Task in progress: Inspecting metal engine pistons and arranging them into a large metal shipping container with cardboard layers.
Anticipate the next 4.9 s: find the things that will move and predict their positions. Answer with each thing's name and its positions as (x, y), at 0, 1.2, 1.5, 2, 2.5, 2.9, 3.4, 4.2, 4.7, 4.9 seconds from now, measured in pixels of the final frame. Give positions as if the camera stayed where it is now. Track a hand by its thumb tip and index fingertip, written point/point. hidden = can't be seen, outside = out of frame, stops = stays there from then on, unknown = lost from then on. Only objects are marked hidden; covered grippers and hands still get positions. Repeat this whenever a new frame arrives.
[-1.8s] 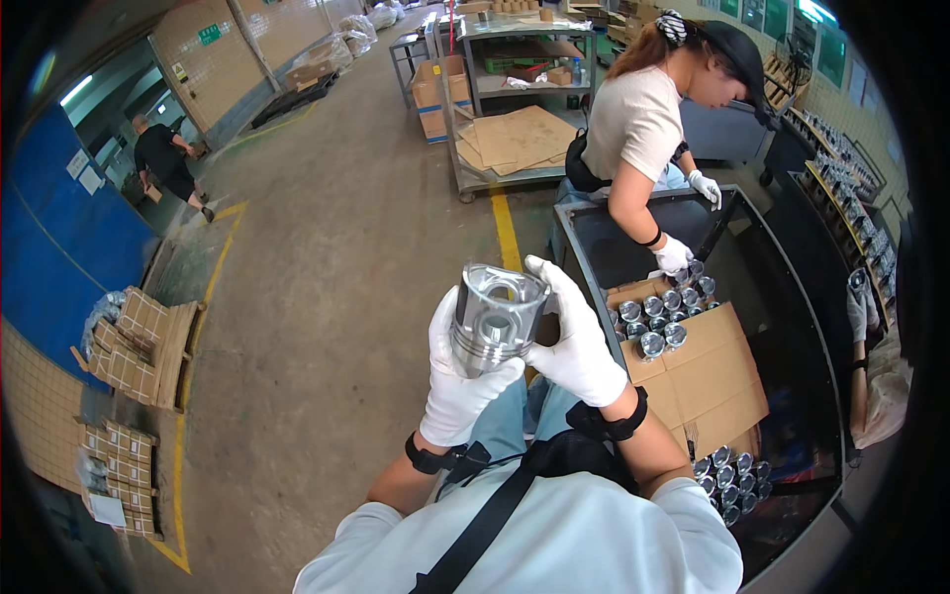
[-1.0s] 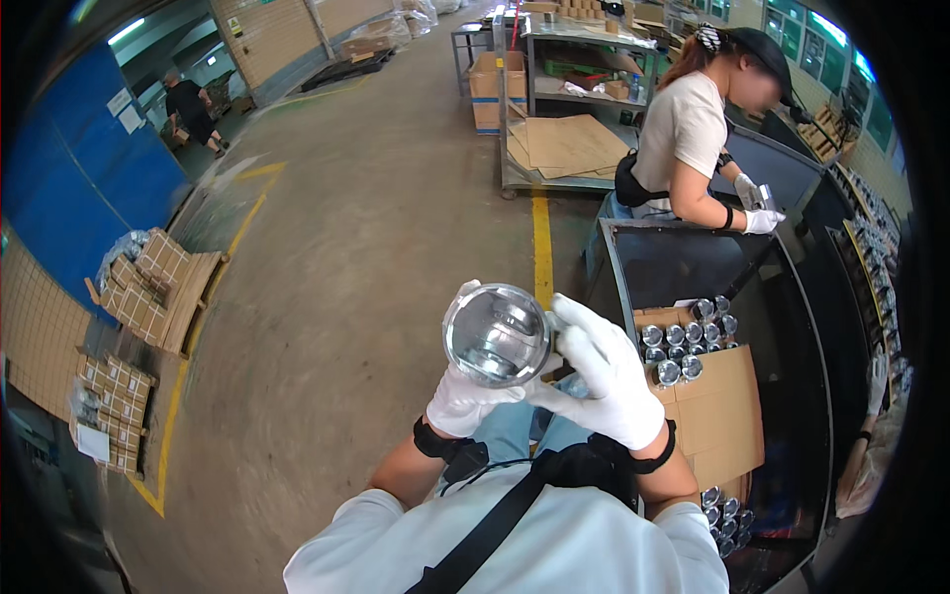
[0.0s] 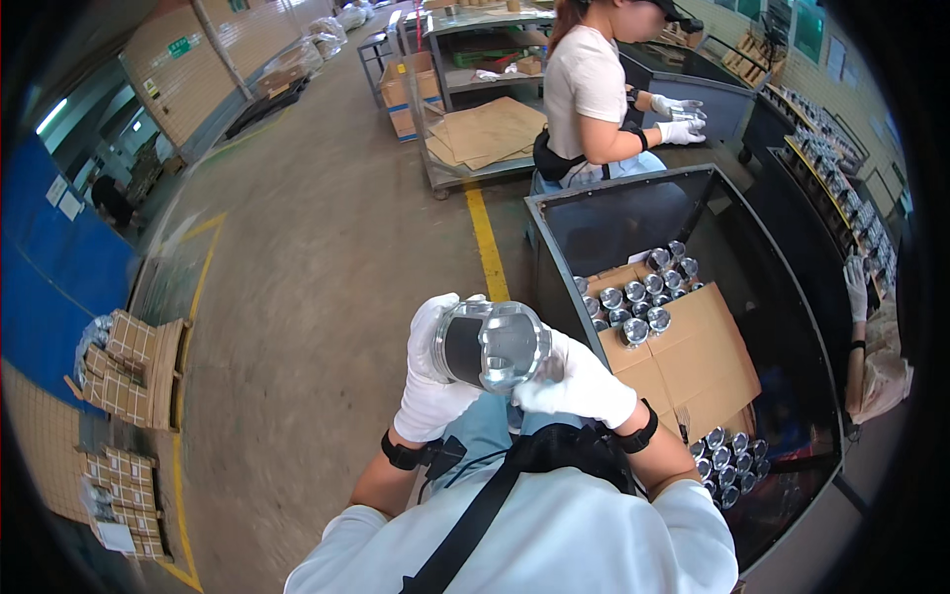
silver engine piston: (493, 345) (656, 437) (659, 430) stops
silver engine piston: hidden (672, 486) (672, 486) (653, 493) (639, 504) (681, 490) (663, 369) (479, 293) (449, 323) (427, 322)
left hand: (505, 381)/(445, 307) (441, 464)/(451, 447) (464, 456)/(473, 439) (472, 489)/(469, 476) (480, 476)/(484, 468) (480, 457)/(489, 444) (412, 428)/(428, 425) (430, 286)/(515, 306) (409, 271)/(490, 275) (384, 275)/(478, 279)
right hand: (514, 394)/(499, 330) (632, 453)/(638, 447) (643, 459)/(638, 459) (646, 480)/(642, 486) (628, 494)/(625, 496) (674, 479)/(675, 482) (704, 332)/(681, 330) (497, 230)/(463, 258) (546, 258)/(521, 260) (496, 405)/(499, 413)

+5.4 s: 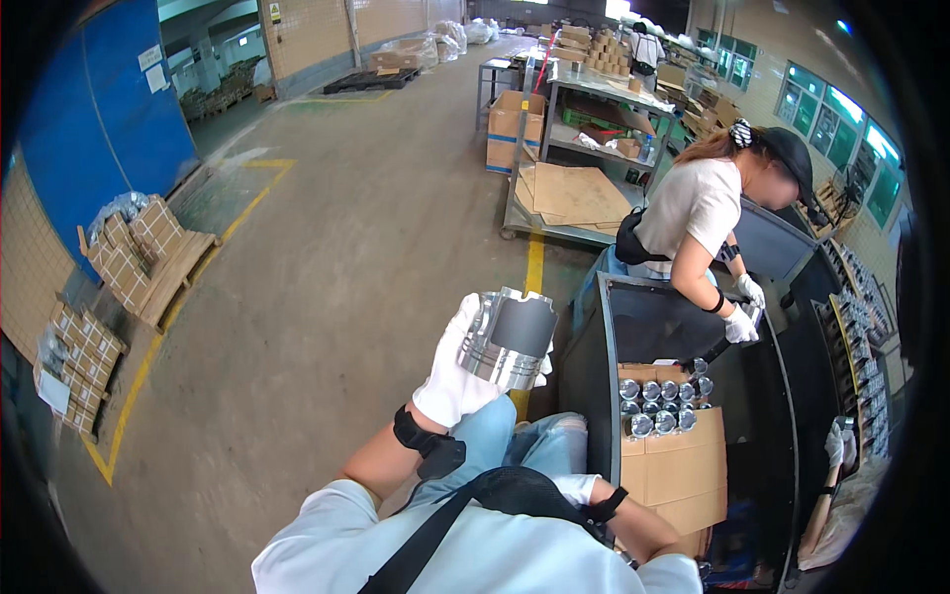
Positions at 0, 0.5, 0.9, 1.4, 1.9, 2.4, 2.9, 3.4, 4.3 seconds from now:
silver engine piston: (508, 339) (546, 348) (577, 362) (572, 354) (558, 349) (559, 360) (528, 361) (576, 373) (653, 524)
left hand: (466, 293)/(535, 305) (502, 303)/(546, 308) (559, 353)/(553, 301) (521, 337)/(580, 341) (569, 400)/(540, 307) (554, 427)/(512, 300) (503, 397)/(532, 311) (564, 419)/(558, 321) (510, 506)/(540, 497)
right hand: (532, 497)/(523, 499) (577, 405)/(624, 333) (561, 394)/(604, 341) (556, 399)/(609, 326) (555, 409)/(623, 323) (572, 391)/(588, 363) (562, 428)/(617, 375) (614, 436)/(642, 423) (650, 513)/(652, 518)

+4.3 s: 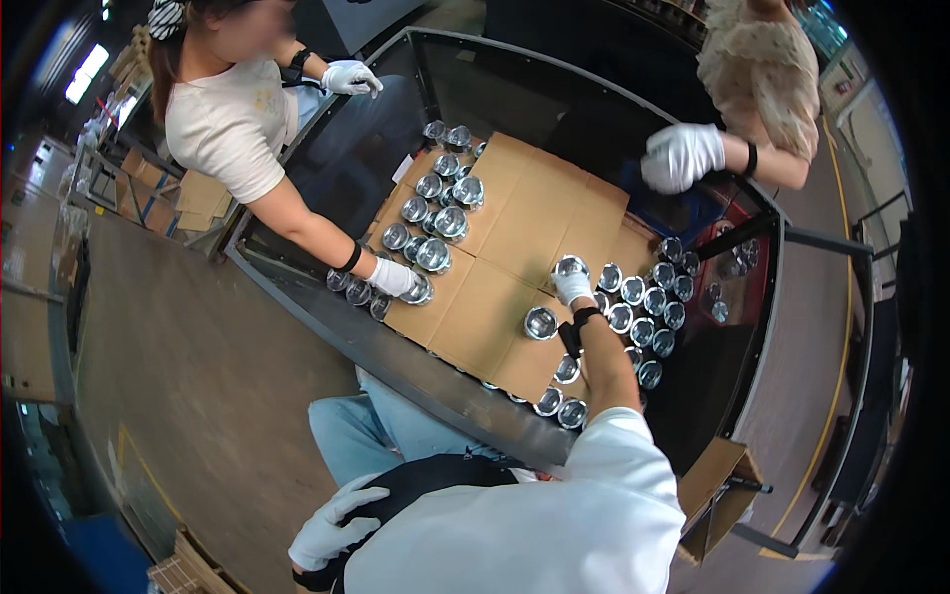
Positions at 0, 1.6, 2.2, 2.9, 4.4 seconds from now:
silver engine piston: (570, 272) (555, 287) stops
silver engine piston: hidden (583, 384) (583, 386) (469, 329) (239, 468)
left hand: (378, 531)/(387, 495) (396, 532)/(402, 499) (398, 532)/(405, 501) (353, 503)/(350, 457) (196, 456)/(212, 433)
right hand: (551, 275)/(561, 273) (572, 378)/(574, 383) (576, 384)/(578, 386) (493, 247)/(441, 283) (267, 493)/(214, 430)

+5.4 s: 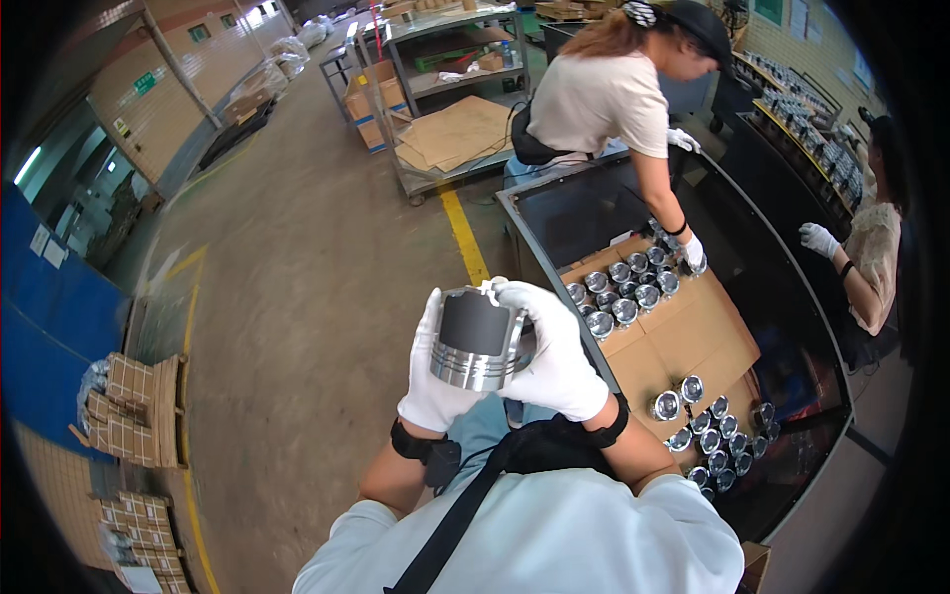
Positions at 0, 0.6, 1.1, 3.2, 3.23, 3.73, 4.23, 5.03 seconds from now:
silver engine piston: (478, 339) (467, 329) (481, 337) (594, 327) (611, 322) (726, 374) (710, 370) (710, 370)
left hand: (437, 302)/(482, 285) (392, 302)/(447, 275) (488, 402)/(441, 277) (538, 399)/(543, 324) (531, 413)/(540, 361) (501, 465)/(501, 473) (511, 463)/(509, 475) (507, 468)/(506, 480)
right hand: (485, 370)/(503, 300) (491, 370)/(511, 264) (506, 355)/(509, 328) (599, 334)/(589, 332) (616, 333)/(607, 332) (716, 360)/(719, 367) (698, 389)/(703, 386) (622, 500)/(620, 496)

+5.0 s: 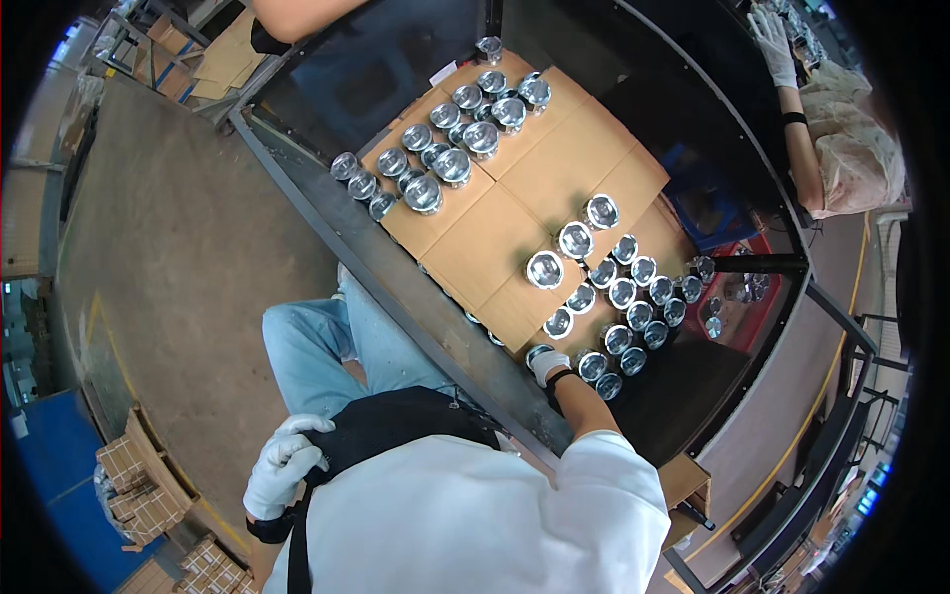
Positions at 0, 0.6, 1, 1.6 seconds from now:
silver engine piston: (540, 358) (437, 303) (114, 443) (123, 427)
left hand: (316, 457)/(321, 469) (311, 441)/(324, 442) (179, 419)/(184, 328) (187, 413)/(104, 391)
right hand: (541, 373)/(539, 368) (514, 311)/(497, 298) (243, 386)/(213, 398) (182, 340)/(178, 335)

